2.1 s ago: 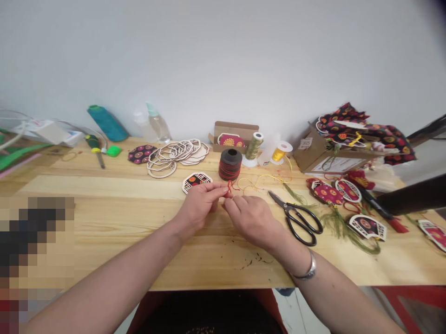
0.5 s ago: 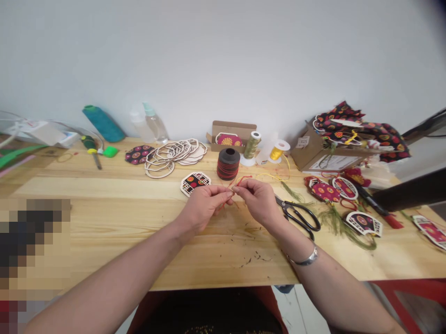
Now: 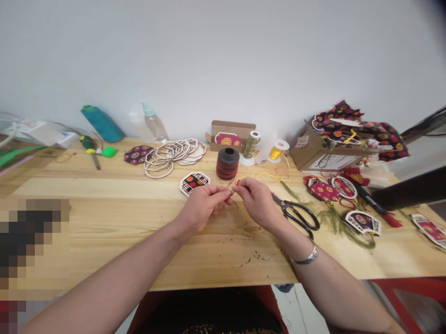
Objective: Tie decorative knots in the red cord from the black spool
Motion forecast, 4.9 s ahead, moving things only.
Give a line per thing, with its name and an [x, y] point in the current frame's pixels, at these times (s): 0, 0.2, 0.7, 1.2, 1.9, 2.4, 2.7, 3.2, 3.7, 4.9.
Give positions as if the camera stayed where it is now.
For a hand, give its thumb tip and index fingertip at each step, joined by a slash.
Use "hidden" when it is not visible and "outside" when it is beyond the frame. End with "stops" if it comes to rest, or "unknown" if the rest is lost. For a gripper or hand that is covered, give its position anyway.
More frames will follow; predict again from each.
left hand: [233, 190]/[233, 196] [232, 189]/[233, 194] [236, 201]/[239, 203] [233, 202]/[237, 205] [234, 196]/[240, 189] [235, 198]/[238, 195] [234, 198]/[236, 198] [233, 198]/[235, 197] [232, 198]/[234, 198] [226, 190]/[223, 195]
right hand: [236, 186]/[237, 195] [237, 184]/[238, 193] [236, 182]/[237, 192] [235, 180]/[241, 191] [231, 185]/[238, 196] [231, 190]/[236, 199] [229, 191]/[234, 198] [228, 191]/[234, 196] [227, 192]/[233, 197] [226, 210]/[225, 213]

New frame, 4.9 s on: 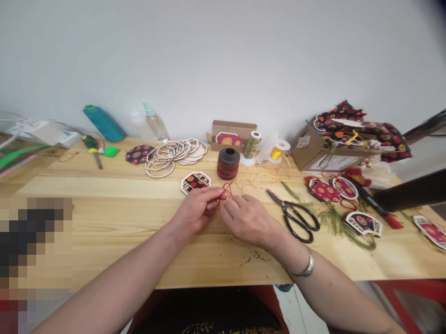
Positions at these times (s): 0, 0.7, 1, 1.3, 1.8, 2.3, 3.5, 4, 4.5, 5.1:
red cord: [225, 191] [231, 189] [235, 192] [231, 190] [231, 189] [234, 189] stops
left hand: [226, 191]/[223, 195] [235, 198]/[235, 201] [237, 203]/[235, 209] [233, 196]/[232, 202] [232, 196]/[232, 201] [234, 197]/[234, 201] [235, 196]/[235, 198] [233, 196]/[233, 200] [234, 205]/[241, 202] [232, 205]/[237, 203]
right hand: [226, 210]/[226, 213] [231, 187]/[233, 195] [233, 188]/[237, 196] [232, 185]/[227, 198] [228, 193]/[233, 197] [232, 191]/[235, 197] [236, 188]/[238, 194] stops

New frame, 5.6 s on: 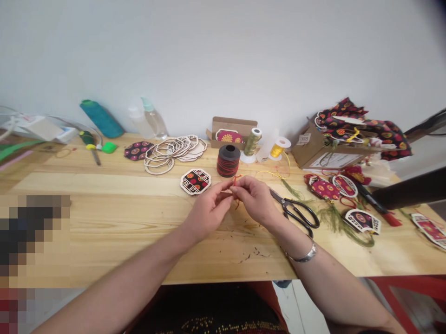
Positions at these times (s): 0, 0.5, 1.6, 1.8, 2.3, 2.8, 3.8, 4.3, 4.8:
left hand: [233, 197]/[235, 181] [232, 194]/[233, 197] [233, 194]/[236, 193] [233, 194]/[235, 194] [235, 194]/[237, 194] [232, 193]/[233, 194] [231, 191]/[231, 192] [230, 189]/[228, 190] [226, 184]/[225, 187]
right hand: [233, 187]/[234, 192] [232, 188]/[235, 193] [233, 188]/[236, 194] [232, 188]/[236, 194] [230, 187]/[236, 192] [231, 185]/[234, 195] [228, 194]/[232, 202] [230, 192]/[233, 199] [234, 189]/[232, 191]

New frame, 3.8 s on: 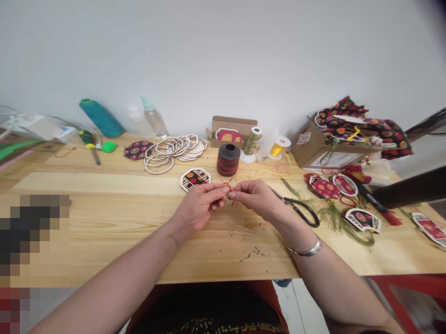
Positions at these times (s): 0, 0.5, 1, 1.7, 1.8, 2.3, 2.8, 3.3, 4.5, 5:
left hand: [231, 190]/[231, 191] [230, 188]/[228, 189] [225, 183]/[225, 186] [226, 183]/[223, 190] [226, 183]/[224, 189] [233, 191]/[232, 195] stops
right hand: [227, 193]/[232, 201] [230, 191]/[233, 198] [234, 189]/[232, 190] [224, 206]/[228, 210] [230, 194]/[232, 201] [232, 181]/[227, 192] [230, 188]/[235, 192] [231, 183]/[236, 193] [234, 188]/[233, 193] [238, 185]/[235, 188]

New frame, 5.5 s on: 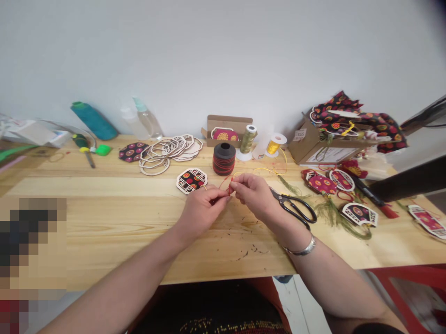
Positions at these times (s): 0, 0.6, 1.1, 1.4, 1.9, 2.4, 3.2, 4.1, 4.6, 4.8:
red cord: [229, 186] [229, 187] [229, 185] [228, 186] [228, 186] [227, 186] [222, 188] stops
left hand: [230, 197]/[234, 198] [228, 198]/[234, 199] [228, 191]/[230, 182] [227, 190]/[232, 190] [227, 189]/[228, 194] [227, 191]/[227, 193] [224, 186]/[223, 188] [225, 185]/[225, 185] [224, 185]/[223, 188] [223, 186]/[221, 188]
right hand: [231, 184]/[231, 191] [230, 183]/[233, 189] [231, 185]/[231, 189] [230, 186]/[230, 192] [229, 187]/[229, 192] [229, 187]/[229, 192] [231, 187]/[230, 194] [229, 195]/[228, 197] [225, 200]/[222, 201] [222, 205]/[220, 207]

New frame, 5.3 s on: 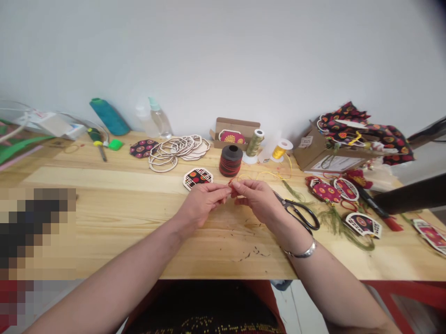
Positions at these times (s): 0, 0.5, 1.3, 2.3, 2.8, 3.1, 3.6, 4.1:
left hand: [234, 189]/[233, 194] [236, 191]/[237, 194] [232, 188]/[232, 191] [234, 190]/[233, 194] [234, 191]/[232, 196] [234, 189]/[232, 196] [237, 194]/[237, 196] [236, 199]/[240, 201]

